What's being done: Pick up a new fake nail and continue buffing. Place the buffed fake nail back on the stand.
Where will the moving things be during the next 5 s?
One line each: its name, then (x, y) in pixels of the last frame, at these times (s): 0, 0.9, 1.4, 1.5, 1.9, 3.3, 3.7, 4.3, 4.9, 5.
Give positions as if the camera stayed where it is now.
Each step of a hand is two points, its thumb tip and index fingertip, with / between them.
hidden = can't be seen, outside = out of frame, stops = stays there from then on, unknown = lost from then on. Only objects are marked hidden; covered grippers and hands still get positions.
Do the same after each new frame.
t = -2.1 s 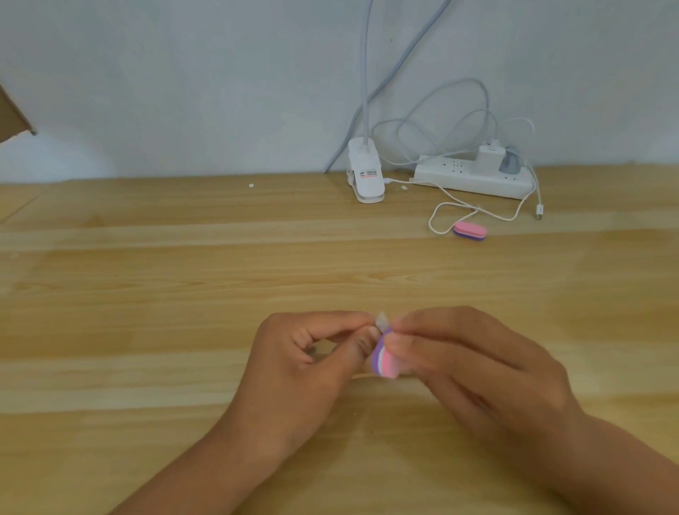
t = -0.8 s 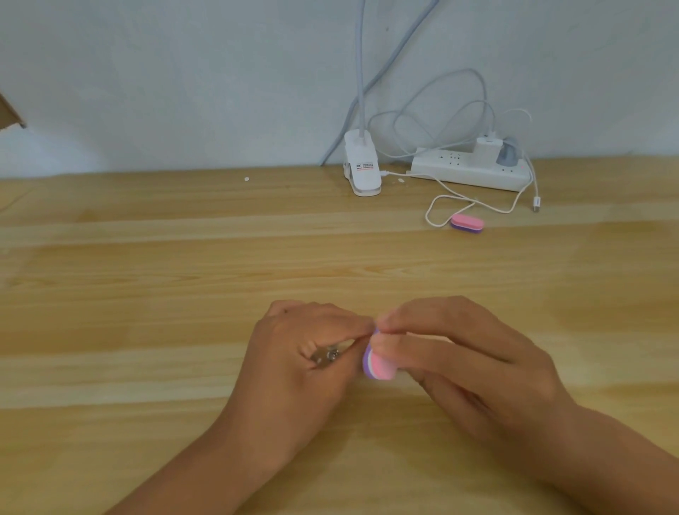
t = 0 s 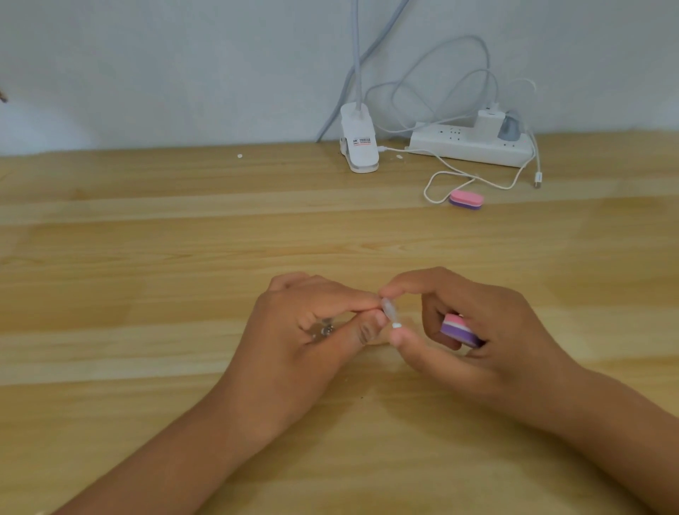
pink and purple nail buffer: (460, 330) (459, 322) (674, 280) outside outside hidden hidden hidden outside hidden
wooden nail stand with metal pegs: (346, 336) (358, 333) (546, 283) (633, 255) outside hidden hidden hidden outside outside
translucent fake nail: (389, 310) (403, 308) (604, 272) outside hidden hidden hidden hidden hidden hidden
translucent fake nail: hidden hidden (492, 262) (584, 227) hidden hidden hidden hidden hidden hidden
translucent fake nail: hidden (330, 315) (526, 257) (621, 227) hidden hidden hidden hidden hidden hidden
left hand: (395, 316)/(403, 291) (371, 349)/(355, 319) (438, 325)/(431, 262) (494, 310)/(491, 275) outside unknown
right hand: (394, 333)/(379, 295) (408, 345)/(397, 311) (591, 306)/(603, 290) (673, 295)/outside outside unknown

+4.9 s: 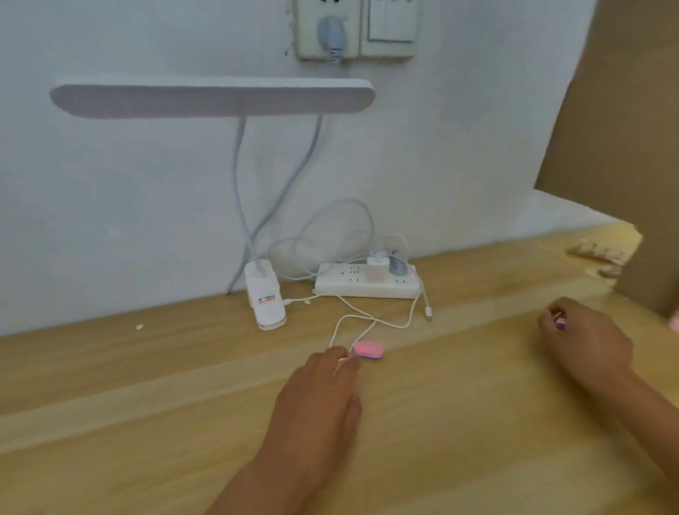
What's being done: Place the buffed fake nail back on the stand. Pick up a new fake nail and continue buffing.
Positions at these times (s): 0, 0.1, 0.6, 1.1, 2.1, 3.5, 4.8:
pink and purple nail buffer: (560, 322) hidden hidden hidden (402, 456) outside outside
wooden nail stand with metal pegs: (612, 273) (612, 273) (553, 308) (479, 352) (307, 500) outside hidden
translucent fake nail: hidden hidden hidden hidden (350, 473) outside outside
left hand: (365, 386)/(374, 345) (395, 363)/(400, 328) (455, 339)/(458, 335) (385, 379)/(397, 381) (305, 505)/(296, 462) outside outside
right hand: (547, 314)/(543, 323) (592, 294)/(592, 289) (591, 277)/(581, 280) (489, 376)/(493, 365) (360, 464)/(347, 451) outside (324, 512)/outside

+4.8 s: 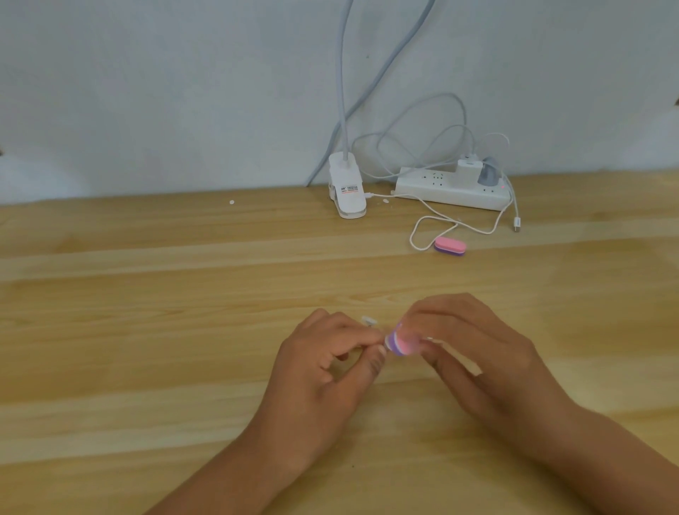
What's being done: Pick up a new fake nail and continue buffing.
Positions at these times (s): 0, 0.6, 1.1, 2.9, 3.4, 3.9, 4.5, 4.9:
pink and purple nail buffer: (403, 342) (385, 362) (398, 351) (473, 338) (482, 325) (486, 319) (419, 312) (345, 389)
wooden nail stand with metal pegs: hidden hidden hidden hidden hidden (399, 337) (364, 364) (364, 364)
translucent fake nail: (385, 345) hidden hidden (411, 329) (437, 317) (448, 312) (409, 329) (409, 329)
translucent fake nail: hidden hidden hidden hidden hidden (345, 331) (333, 350) hidden
translucent fake nail: (368, 320) (368, 320) (368, 320) hidden hidden (383, 320) (345, 342) (345, 342)
left hand: (390, 349)/(399, 341) (387, 349)/(402, 347) (391, 347)/(401, 341) (403, 345)/(415, 326) (324, 341)/(308, 285) (349, 339)/(343, 323) (340, 357)/(343, 348) (354, 385)/(366, 373)
right hand: (421, 337)/(398, 337) (412, 347)/(390, 351) (421, 337)/(394, 336) (408, 345)/(403, 323) unknown

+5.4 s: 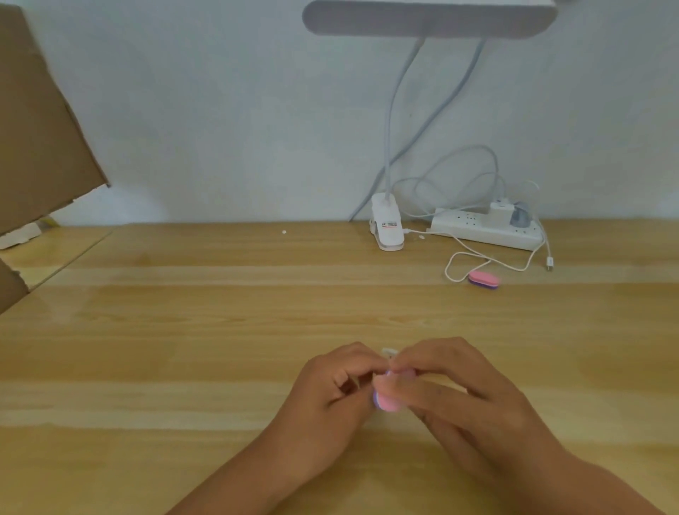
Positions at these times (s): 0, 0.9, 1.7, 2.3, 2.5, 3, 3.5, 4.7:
pink and purple nail buffer: (389, 391) (396, 389) (405, 372) (390, 397) (445, 331) (417, 359) (403, 374) (417, 360)
left hand: (399, 383)/(417, 378) (391, 374)/(407, 392) (392, 375)/(400, 396) (404, 389)/(414, 382) (391, 376)/(402, 373) (394, 381)/(395, 373) stops
right hand: (406, 379)/(377, 372) (416, 370)/(394, 365) (423, 364)/(405, 359) (417, 383)/(389, 383) (475, 343)/(445, 328) (438, 359)/(413, 346) (422, 373)/(399, 357) (437, 356)/(413, 347)

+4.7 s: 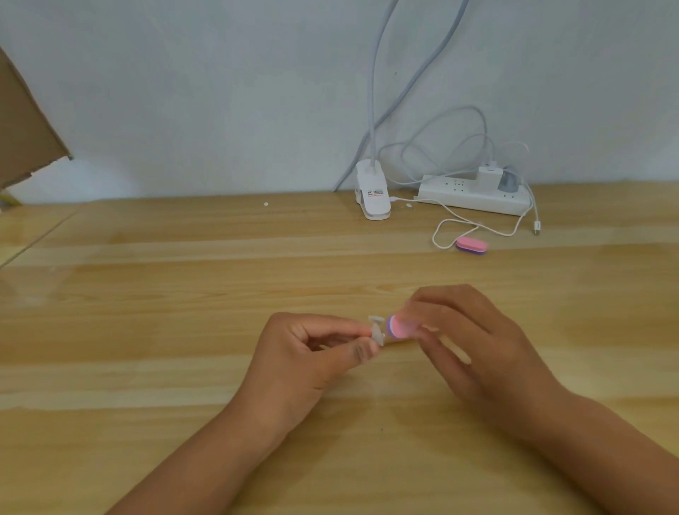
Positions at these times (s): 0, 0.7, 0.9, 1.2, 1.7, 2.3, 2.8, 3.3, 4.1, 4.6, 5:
pink and purple nail buffer: (403, 326) (372, 352) (407, 323) (403, 324) (384, 346) (411, 315) (401, 326) (413, 304) (412, 302) (419, 299) (392, 327)
translucent fake nail: (378, 334) (379, 334) (380, 334) (381, 333) (374, 329) (377, 329) (374, 330) (357, 317) hidden hidden hidden
translucent fake nail: (377, 319) (377, 319) (377, 319) (377, 319) (377, 319) (377, 319) (377, 319) (377, 319) (379, 323) (356, 295) hidden
left hand: (381, 349)/(382, 336) (387, 352)/(389, 338) (382, 343)/(388, 337) (385, 346)/(389, 340) (377, 342)/(386, 332) (375, 338)/(382, 335) (364, 333)/(382, 353) (358, 330)/(367, 328) (380, 333)/(383, 328) (358, 306)/(365, 302) (381, 321)/(396, 327)
right hand: (423, 321)/(399, 313) (402, 337)/(375, 338) (429, 316)/(406, 310) (426, 320)/(399, 313) (409, 333)/(384, 332) (437, 313)/(410, 308) (432, 316)/(407, 314) (432, 305)/(413, 294) (425, 312)/(406, 294) (427, 310)/(415, 295) (410, 325)/(393, 309)

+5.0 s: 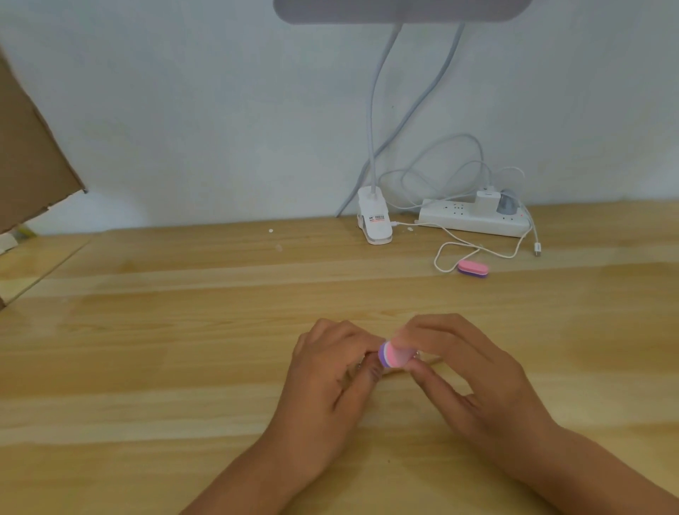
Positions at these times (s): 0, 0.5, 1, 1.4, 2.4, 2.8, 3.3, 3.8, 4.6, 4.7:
pink and purple nail buffer: (396, 355) (402, 355) (390, 367) (399, 360) (423, 335) (425, 338) (394, 353) (411, 340) (404, 348) (415, 339)
translucent fake nail: hidden hidden hidden (382, 352) (365, 339) (364, 340) (374, 345) (384, 350) (386, 356) (385, 350)
left hand: (385, 349)/(400, 355) (395, 356)/(409, 352) (387, 357)/(393, 355) (378, 353)/(389, 353) (363, 345)/(373, 339) (363, 348)/(370, 345) (389, 364)/(391, 354) (385, 365)/(386, 355) (385, 360)/(394, 347) (388, 358)/(394, 350)
right hand: (413, 353)/(396, 337) (420, 350)/(399, 339) (414, 360)/(388, 360) (424, 350)/(397, 352) (440, 339)/(421, 331) (439, 345)/(424, 330) (410, 351)/(394, 345) (429, 341)/(413, 330) (431, 343)/(405, 337) (435, 339)/(412, 325)

